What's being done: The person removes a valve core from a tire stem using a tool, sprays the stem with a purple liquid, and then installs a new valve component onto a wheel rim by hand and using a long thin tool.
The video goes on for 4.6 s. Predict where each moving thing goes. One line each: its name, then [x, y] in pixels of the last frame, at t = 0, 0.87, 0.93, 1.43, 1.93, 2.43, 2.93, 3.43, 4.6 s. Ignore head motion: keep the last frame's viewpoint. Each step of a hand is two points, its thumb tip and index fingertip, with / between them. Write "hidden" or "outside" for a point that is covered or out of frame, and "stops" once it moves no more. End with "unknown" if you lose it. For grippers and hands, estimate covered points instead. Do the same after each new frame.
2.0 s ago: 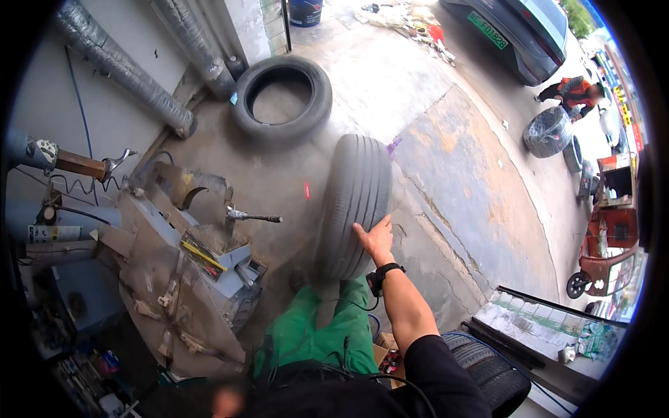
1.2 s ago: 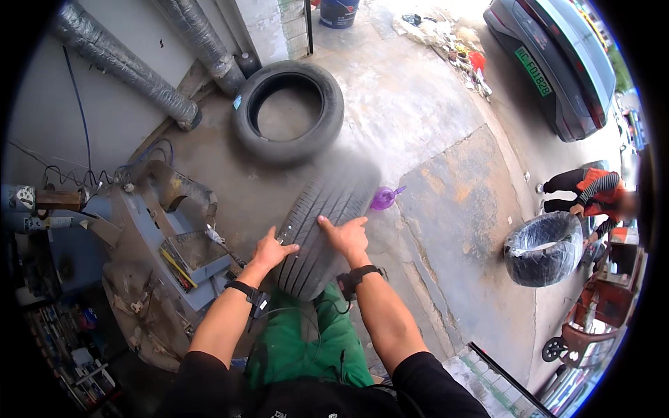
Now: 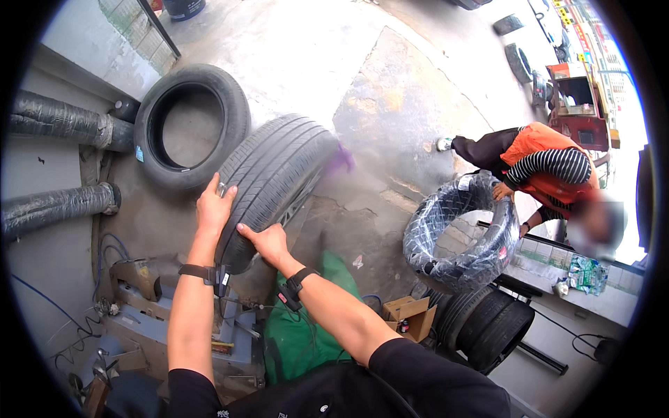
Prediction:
car wheel with tire and alloy rim: [274, 190] [236, 162] stops
long chrome socket wrench: [221, 189] [258, 226] [263, 230] [317, 276] [327, 336] [336, 360] [324, 333] [291, 133] [281, 377]
thin metal hex key: hidden hidden hidden hidden [340, 366] [270, 407] [256, 393] [264, 281] outside
left hand: [237, 191]/[217, 174] [233, 228]/[230, 228] [240, 233]/[238, 236] [334, 263]/[342, 275] [270, 338]/[308, 336] [198, 395]/[221, 401] [198, 383]/[199, 375] [224, 271]/[225, 240] outside/[273, 413]
right hand: [241, 228]/[258, 227] [410, 269]/[406, 271] [412, 266]/[407, 267] [367, 273]/[354, 239] [353, 318]/[360, 299] [376, 327]/[384, 310] [374, 294]/[383, 272] [342, 142]/[366, 139] [301, 319]/[305, 290]

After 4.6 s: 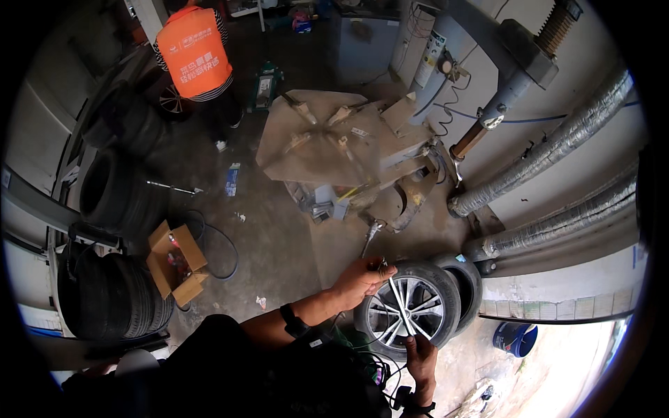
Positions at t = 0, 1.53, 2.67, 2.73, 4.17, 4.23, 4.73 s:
long chrome socket wrench: [401, 306] [378, 225] [355, 205] [353, 206] hidden hidden hidden
thin metal hex key: [378, 268] hidden hidden hidden [332, 208] [338, 205] [397, 231]
left hand: [391, 267]/[391, 274] [363, 184]/[359, 189] [305, 222]/[308, 226] [301, 223]/[305, 227] [332, 203]/[336, 208] [341, 197]/[345, 202] [401, 226]/[405, 231]
right hand: [408, 337]/[409, 344] [390, 255]/[383, 270] [353, 202]/[350, 206] [351, 203]/[349, 207] [358, 206]/[354, 207] [358, 206]/[353, 208] [391, 244]/[381, 249]

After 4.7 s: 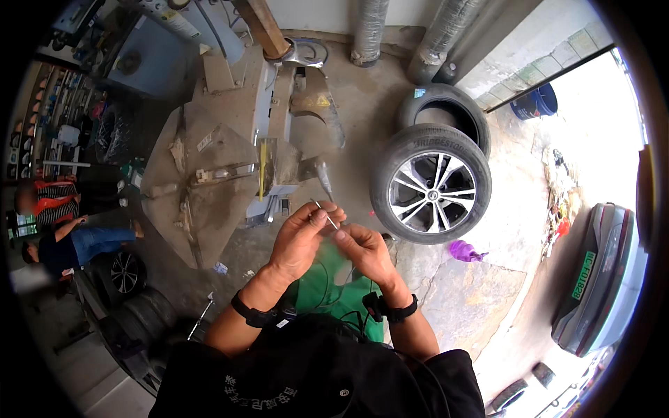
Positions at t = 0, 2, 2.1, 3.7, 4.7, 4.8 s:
left hand: [322, 213]/[333, 208] [260, 193]/[256, 193] [261, 193]/[258, 193] [376, 248]/[368, 248] [356, 246]/[352, 245] [356, 246]/[352, 244]
right hand: [338, 233]/[336, 243] [358, 266]/[356, 270] [359, 266]/[357, 270] [451, 235]/[443, 238] [450, 217]/[445, 219] [451, 216]/[447, 217]

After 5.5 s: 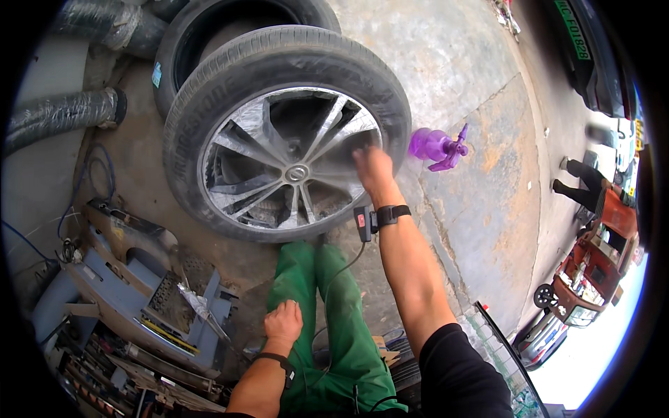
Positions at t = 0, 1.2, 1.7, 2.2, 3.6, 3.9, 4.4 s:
right hand: [360, 145]/[358, 150] [368, 143]/[362, 148] [369, 143]/[363, 148] [371, 145]/[365, 148] [368, 158]/[356, 159] [368, 158]/[356, 159] [375, 155]/[365, 152]

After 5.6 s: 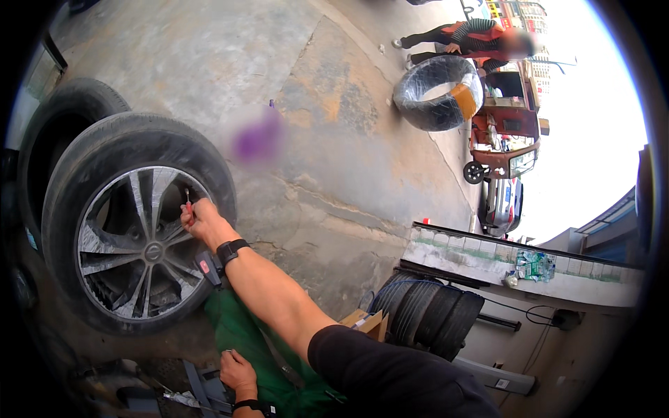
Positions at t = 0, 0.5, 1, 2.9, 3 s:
red-handled valve core tool: [188, 206] [189, 203] [200, 207] stops
right hand: [191, 207]/[184, 203] [192, 195]/[188, 200] stops

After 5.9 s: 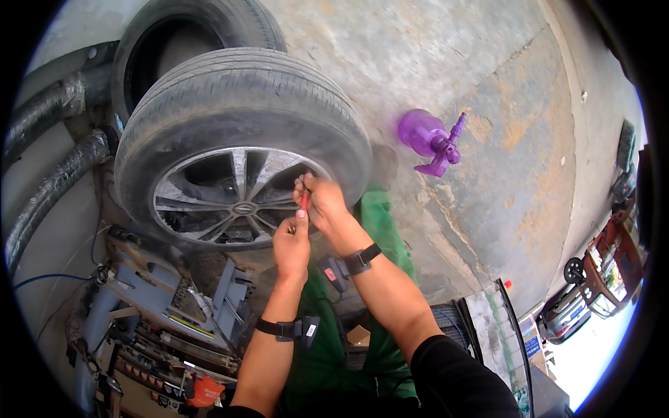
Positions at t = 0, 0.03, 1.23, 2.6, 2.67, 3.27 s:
red-handled valve core tool: [304, 201] [303, 202] [303, 203] [197, 379] [194, 384] outside
left hand: [300, 210]/[305, 226] [300, 210]/[305, 224] [295, 210]/[303, 227] [198, 387]/[208, 382] [196, 392]/[207, 388] outside
right hand: [306, 173]/[301, 176] [306, 173]/[301, 176] [307, 174]/[299, 179] [338, 356]/[331, 342] [321, 368]/[314, 351] outside/[247, 415]

